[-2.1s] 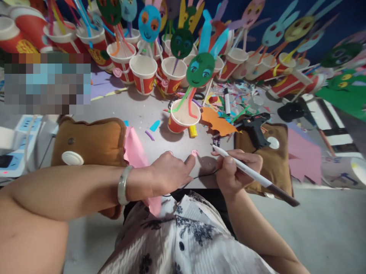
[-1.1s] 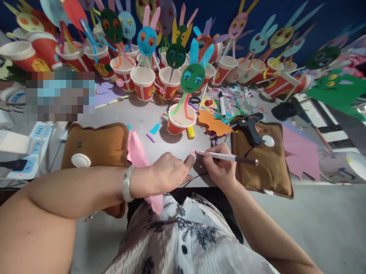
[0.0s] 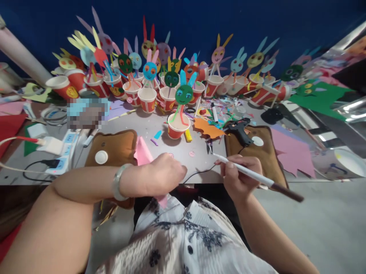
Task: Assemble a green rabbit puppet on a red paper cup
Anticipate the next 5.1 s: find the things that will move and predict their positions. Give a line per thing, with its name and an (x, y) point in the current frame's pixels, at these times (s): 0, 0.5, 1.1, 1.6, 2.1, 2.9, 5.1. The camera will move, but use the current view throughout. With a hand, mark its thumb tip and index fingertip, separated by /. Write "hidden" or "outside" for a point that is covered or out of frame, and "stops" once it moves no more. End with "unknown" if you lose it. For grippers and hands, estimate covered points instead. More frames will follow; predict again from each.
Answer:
white marker pen: (253, 175) (259, 206) (253, 184) (210, 145) (233, 145) (211, 151) hidden
brown marker cap: (287, 193) (298, 241) (277, 211) (189, 158) (191, 157) (188, 155) hidden
left hand: (175, 173)/(174, 172) (155, 139)/(157, 143) (162, 139)/(161, 141) (199, 166)/(187, 171) (194, 163)/(196, 167) (194, 161)/(186, 165) (188, 158)/(182, 162)
right hand: (224, 163)/(230, 162) (227, 183)/(234, 181) (231, 172)/(233, 166) (191, 156)/(194, 150) (238, 136)/(222, 135) (210, 144)/(210, 153) unknown

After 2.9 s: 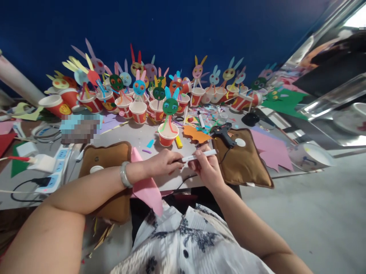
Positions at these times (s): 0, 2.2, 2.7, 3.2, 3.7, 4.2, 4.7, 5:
white marker pen: (198, 155) hidden hidden hidden hidden (191, 114) stops
left hand: (185, 165)/(178, 170) (179, 163)/(174, 167) (176, 158)/(172, 163) (174, 155)/(172, 159) (173, 148)/(172, 153) (174, 140)/(175, 143) (159, 94)/(154, 96) (173, 122)/(166, 112)

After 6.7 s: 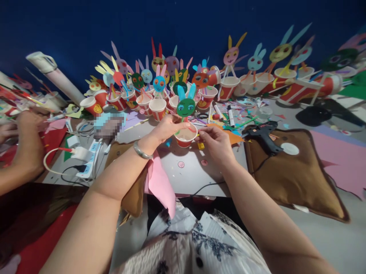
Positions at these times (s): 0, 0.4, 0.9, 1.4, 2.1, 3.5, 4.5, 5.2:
left hand: (193, 124)/(189, 125) (192, 124)/(189, 124) (193, 125)/(190, 125) (193, 126)/(189, 127) (179, 135)/(178, 136) (188, 141)/(189, 126) (189, 139)/(190, 132) (196, 144)/(194, 133)

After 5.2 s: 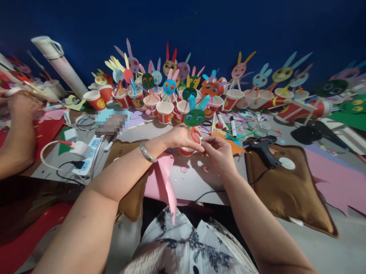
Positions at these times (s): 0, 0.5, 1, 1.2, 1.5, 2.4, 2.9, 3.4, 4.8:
left hand: (203, 150)/(200, 139) (202, 147)/(199, 140) (208, 142)/(199, 142) (207, 146)/(198, 142) (207, 157)/(203, 147) (205, 157)/(197, 150) (199, 156)/(197, 148) (205, 154)/(197, 149) (203, 146)/(194, 146)

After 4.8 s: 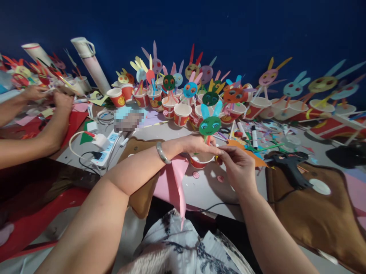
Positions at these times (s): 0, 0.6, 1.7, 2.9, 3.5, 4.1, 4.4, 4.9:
small pink paper circle: (220, 179) (220, 179) (220, 179) (220, 179) (220, 179) (234, 177) (235, 187) (227, 170)
left hand: (222, 154)/(211, 153) (216, 152)/(211, 152) stops
right hand: (217, 149)/(217, 149) (238, 154)/(239, 150) (222, 177)/(223, 180) (257, 181)/(252, 177) (241, 181)/(239, 178) (234, 180)/(231, 180) (239, 199)/(233, 198) (228, 170)/(226, 171)

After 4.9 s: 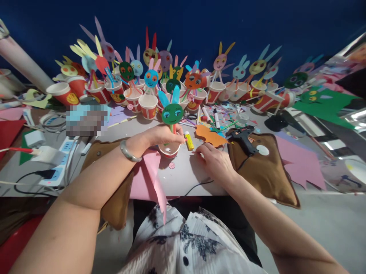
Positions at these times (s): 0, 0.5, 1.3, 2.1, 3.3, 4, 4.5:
red paper cup with green rabbit puppet: (169, 148) (170, 147) (167, 135) (167, 130) stops
small pink paper circle: (197, 154) (193, 157) (195, 159) (213, 146) (202, 131) (193, 161) (193, 161)
yellow glue stick: (189, 142) (189, 142) (189, 142) hidden (207, 138) (219, 159) (216, 163)
left hand: (184, 141)/(181, 141) (187, 141)/(181, 139) (184, 130)/(177, 125) (214, 177)/(204, 164) (200, 131)/(196, 133) (195, 161)/(187, 164) (185, 155)/(186, 158)
right hand: (198, 153)/(197, 155) (192, 157)/(194, 160) (195, 158)/(195, 160) (213, 152)/(214, 154) (204, 144)/(204, 136) (214, 159)/(213, 155) (209, 163)/(209, 159)

